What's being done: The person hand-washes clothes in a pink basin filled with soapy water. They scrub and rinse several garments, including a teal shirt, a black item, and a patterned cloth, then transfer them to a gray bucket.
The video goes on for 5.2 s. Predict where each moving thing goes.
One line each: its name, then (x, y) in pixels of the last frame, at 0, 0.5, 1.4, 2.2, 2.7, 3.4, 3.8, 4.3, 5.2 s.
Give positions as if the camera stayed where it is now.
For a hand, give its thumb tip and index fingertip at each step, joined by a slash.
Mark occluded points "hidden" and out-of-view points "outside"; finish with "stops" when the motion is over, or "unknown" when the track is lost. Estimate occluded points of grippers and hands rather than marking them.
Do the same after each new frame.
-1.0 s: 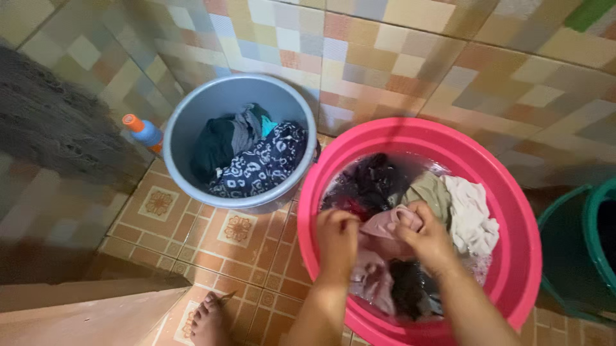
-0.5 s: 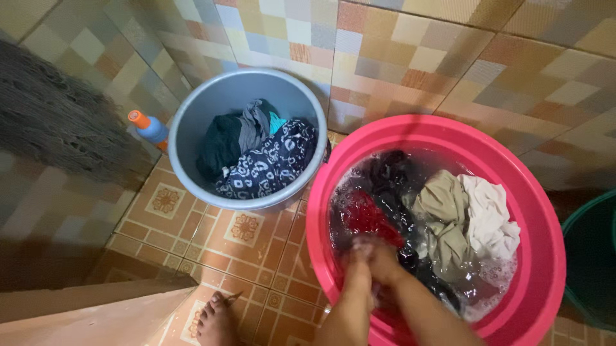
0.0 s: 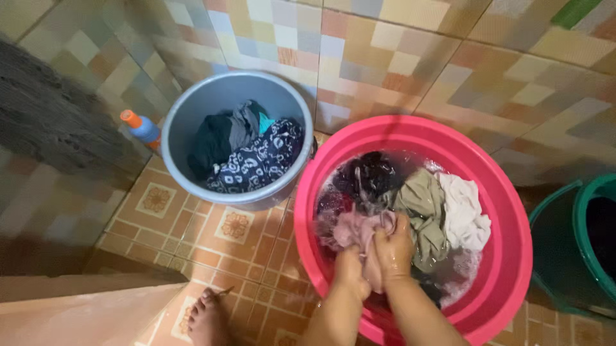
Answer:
dusty pink garment: (362, 238) (369, 254) (358, 233) (366, 252) (372, 265) (364, 241) (380, 247) (357, 229) (365, 253)
left hand: (349, 234)/(368, 233) (358, 246)/(363, 242) (352, 249)/(356, 255) (366, 234)/(371, 229) (372, 237)/(381, 238) (359, 231)/(369, 230) (365, 240)/(380, 237) (340, 236)/(355, 239) (356, 234)/(372, 236)
right hand: (376, 233)/(383, 222) (376, 243)/(379, 236) (356, 278)/(356, 260) (367, 260)/(369, 252) (383, 251)/(376, 261) (370, 257)/(373, 251) (366, 248)/(371, 246) (367, 253)/(372, 243) (363, 237)/(367, 237)

